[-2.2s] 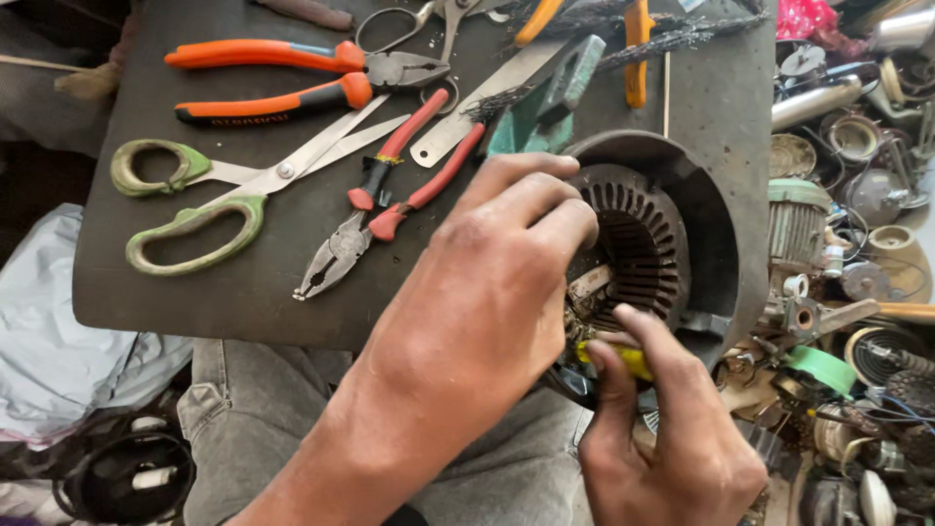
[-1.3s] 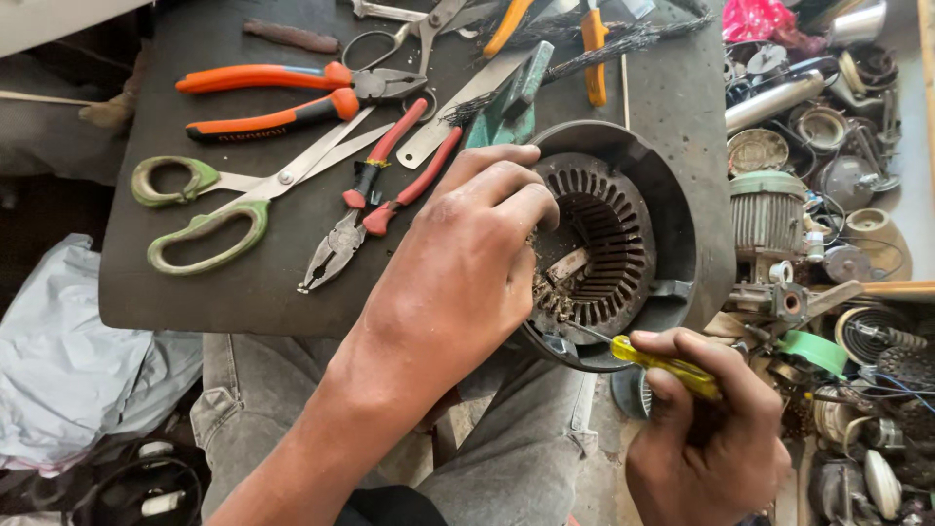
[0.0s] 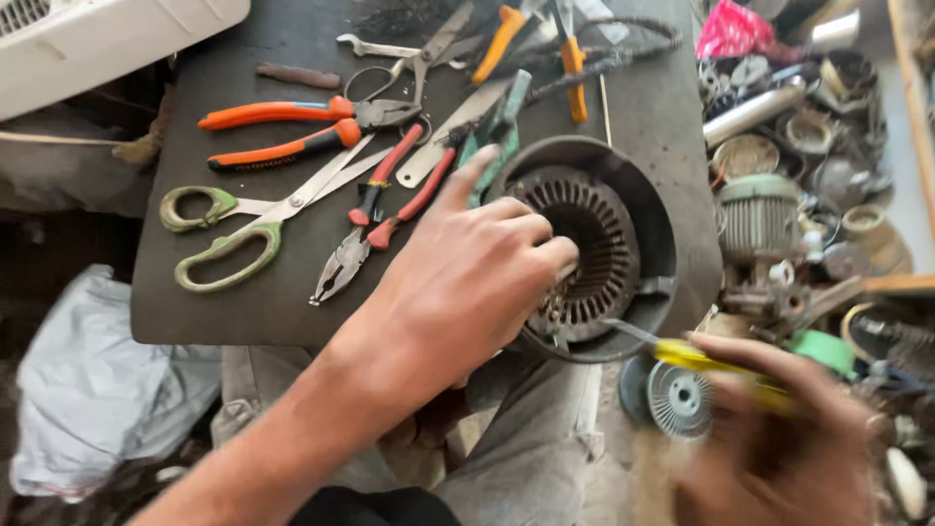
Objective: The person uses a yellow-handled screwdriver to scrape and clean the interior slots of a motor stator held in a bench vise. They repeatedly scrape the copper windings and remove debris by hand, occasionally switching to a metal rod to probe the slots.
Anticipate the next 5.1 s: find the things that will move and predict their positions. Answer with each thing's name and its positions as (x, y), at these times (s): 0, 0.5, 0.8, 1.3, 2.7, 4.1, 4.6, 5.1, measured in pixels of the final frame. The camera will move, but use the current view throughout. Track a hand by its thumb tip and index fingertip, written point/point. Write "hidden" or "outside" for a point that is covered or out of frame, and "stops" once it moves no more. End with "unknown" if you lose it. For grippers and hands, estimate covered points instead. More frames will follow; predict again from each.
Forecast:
yellow-handled screwdriver: (694, 361) (656, 336) (635, 321) (567, 317) (576, 308) (688, 362) (669, 387) (407, 243)
motor stator in housing with teal base: (567, 245) (579, 233) (576, 235) (570, 238) (569, 234) (600, 240) (583, 242) (583, 242)
left hand: (542, 283)/(545, 280) (552, 297)/(550, 282) (542, 292)/(548, 283) (539, 299)/(525, 284) (548, 289)/(541, 270) (580, 287)/(579, 276) (609, 383)/(635, 348) (400, 266)/(356, 233)
right hand: (677, 354)/(698, 335) (670, 343)/(696, 312) (628, 320)/(656, 284) (587, 326)/(591, 301) (596, 317)/(600, 314) (710, 375)/(744, 359) (707, 395)/(733, 359) (619, 355)/(633, 329)

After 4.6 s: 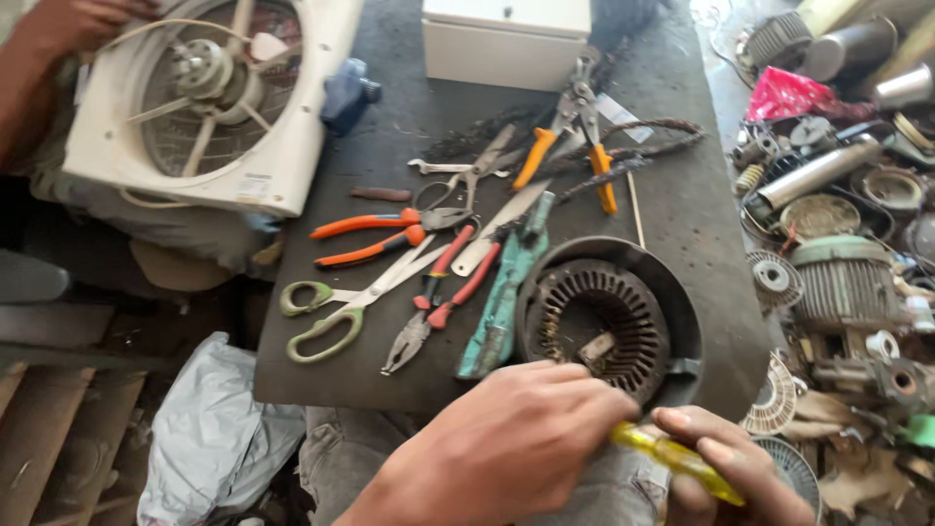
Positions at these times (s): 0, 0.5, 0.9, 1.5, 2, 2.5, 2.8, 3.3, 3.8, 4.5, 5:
yellow-handled screwdriver: (657, 450) (454, 317) (303, 346) (475, 462) (553, 256) (545, 255) (551, 259) (568, 255) (564, 254) (563, 257) (569, 273)
red-handled pliers: (434, 302) (434, 302) (409, 333) (731, 459) (675, 353) (650, 368) (665, 369) (723, 394) (778, 417) (675, 399) (686, 400)
motor stator in housing with teal base: (599, 324) (599, 324) (599, 324) (599, 324) (573, 311) (569, 309) (566, 316) (570, 321) (583, 317) (580, 314) (569, 314)
left hand: (599, 441)/(623, 413) (448, 335)/(415, 309) (375, 368)/(374, 367) (510, 394)/(490, 403) (530, 267)/(508, 268) (529, 257)/(499, 266) (528, 260)/(499, 270) (527, 275)/(505, 267) (532, 278)/(514, 272) (533, 272)/(514, 270) (536, 269)/(509, 277)
right hand: (696, 461)/(723, 430) (629, 421)/(642, 398) (632, 427)/(637, 400) (779, 461)/(720, 376) (861, 403)/(698, 355) (851, 435)/(710, 355) (825, 419)/(711, 376) outside outside/(846, 406) outside/(728, 390) (902, 505)/(741, 387)

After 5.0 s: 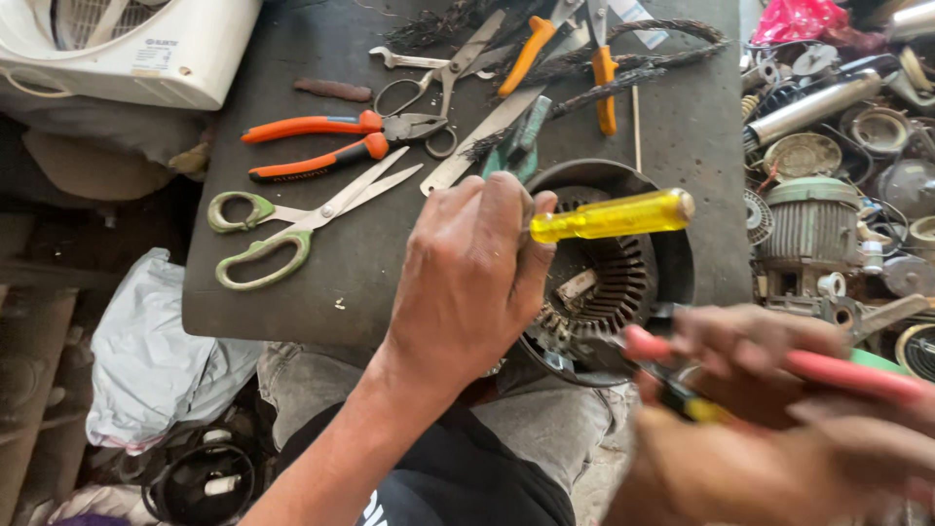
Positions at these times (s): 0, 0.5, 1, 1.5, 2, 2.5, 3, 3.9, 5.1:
yellow-handled screwdriver: (599, 221) (593, 204) (600, 210) (603, 220) (608, 216) (606, 215) (607, 207) (600, 327) (631, 379)
red-handled pliers: (709, 373) (831, 376) (714, 363) (772, 400) (709, 366) (660, 370) (811, 427) (686, 254) (686, 254)
motor stator in housing with teal base: (584, 269) (593, 272) (599, 272) (591, 276) (596, 277) (573, 269) (576, 278) (648, 276) (608, 260)
left hand: (555, 213)/(520, 222) (550, 219)/(525, 215) (556, 220)/(529, 221) (558, 217)/(523, 224) (560, 227)/(532, 223) (553, 223)/(520, 225) (549, 231)/(523, 221) (581, 339)/(566, 320) (581, 380)/(582, 300)
right hand: outside/(775, 362) outside/(845, 383) outside/(790, 374) outside/(798, 375) outside/(756, 342) (782, 416)/(671, 380) (908, 380)/(807, 336) (753, 329)/(778, 327) (607, 368)/(651, 364)

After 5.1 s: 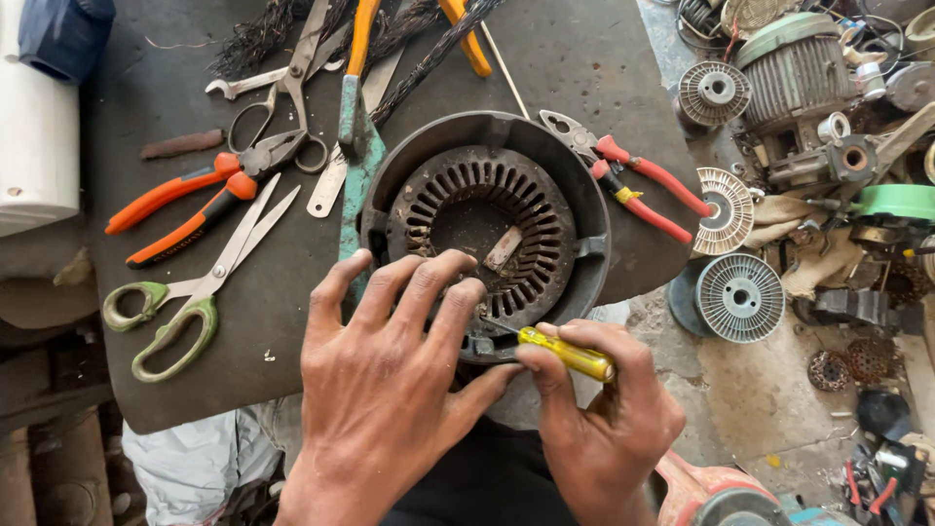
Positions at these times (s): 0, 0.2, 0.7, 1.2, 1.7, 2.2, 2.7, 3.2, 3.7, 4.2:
yellow-handled screwdriver: (555, 349) (551, 343) (546, 389) (549, 352) (552, 350) (551, 346) (556, 271) (517, 293) (504, 234) (534, 262)
left hand: (504, 366)/(470, 285) (501, 364)/(465, 290) (505, 362)/(463, 302) (504, 359)/(460, 304) (503, 357)/(460, 303) (495, 364)/(461, 306) (504, 363)/(459, 300) (489, 368)/(455, 336) (446, 290)/(421, 286) (445, 286)/(421, 282)
right hand: (529, 345)/(572, 327) (523, 336)/(566, 321) (499, 380)/(563, 366) (514, 363)/(568, 340) (517, 360)/(569, 335) (514, 347)/(566, 331) (501, 269)/(550, 263) (479, 308)/(510, 242) (477, 244)/(503, 218) (500, 258)/(531, 239)

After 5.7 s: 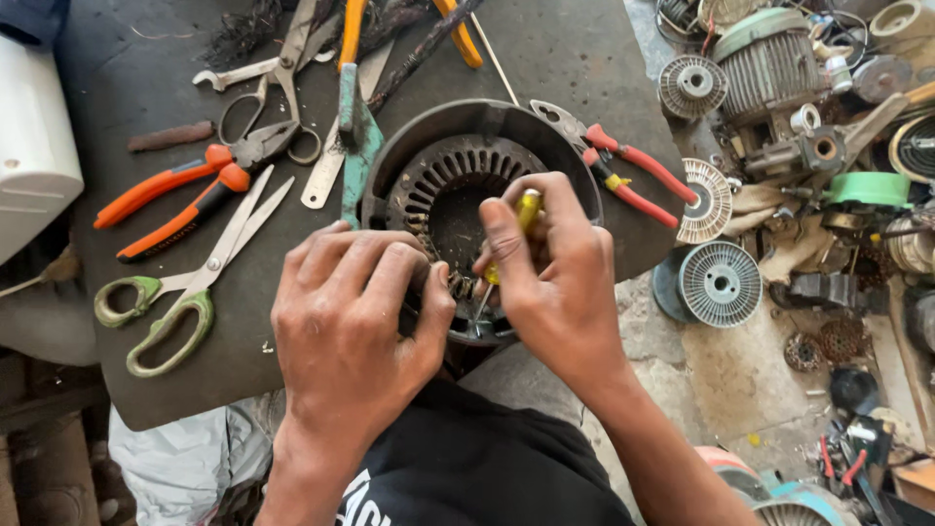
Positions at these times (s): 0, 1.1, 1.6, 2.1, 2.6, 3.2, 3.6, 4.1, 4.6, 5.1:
yellow-handled screwdriver: (511, 241) (522, 239) (517, 305) (549, 324) (527, 319) (542, 333) (510, 336) (549, 340) (522, 336) (512, 248)
right hand: (492, 207)/(506, 211) (484, 229)/(517, 220) (497, 317)/(509, 282) (535, 327)/(564, 304) (507, 319)/(526, 301) (515, 327)/(555, 311) (489, 327)/(513, 311) (524, 336)/(564, 325) (501, 333)/(532, 324) (501, 263)/(505, 228)

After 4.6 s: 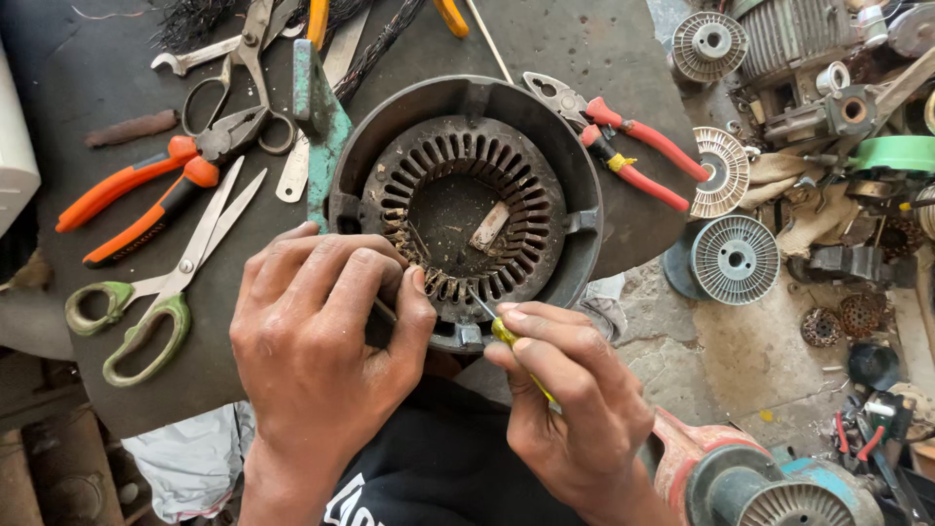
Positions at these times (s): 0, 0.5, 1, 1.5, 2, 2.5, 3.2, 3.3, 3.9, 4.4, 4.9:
yellow-handled screwdriver: (514, 348) (501, 250) (514, 219) (536, 231) (493, 256) (473, 276) (489, 264) (489, 257) (556, 329) (493, 336) (463, 294)
motor stator in housing with teal base: (460, 212) (460, 216) (442, 235) (440, 235) (444, 233) (447, 235) (453, 226) (452, 217) (447, 194) stops
left hand: (413, 268)/(391, 282) (419, 275)/(397, 277) (412, 288)/(390, 283) (417, 293)/(397, 279) (416, 293)/(397, 283) (415, 291)/(394, 286) (413, 282)/(389, 281) (410, 279)/(392, 281) (397, 252)/(381, 267) stops
right hand: (492, 341)/(525, 336) (490, 266)/(492, 228) (493, 228)/(493, 155) (517, 242)/(525, 171) (482, 274)/(467, 222) (469, 295)/(462, 256) (481, 270)/(480, 246) (482, 270)/(480, 243) (539, 332)/(576, 305) (485, 344)/(500, 337) (470, 319)/(472, 300)

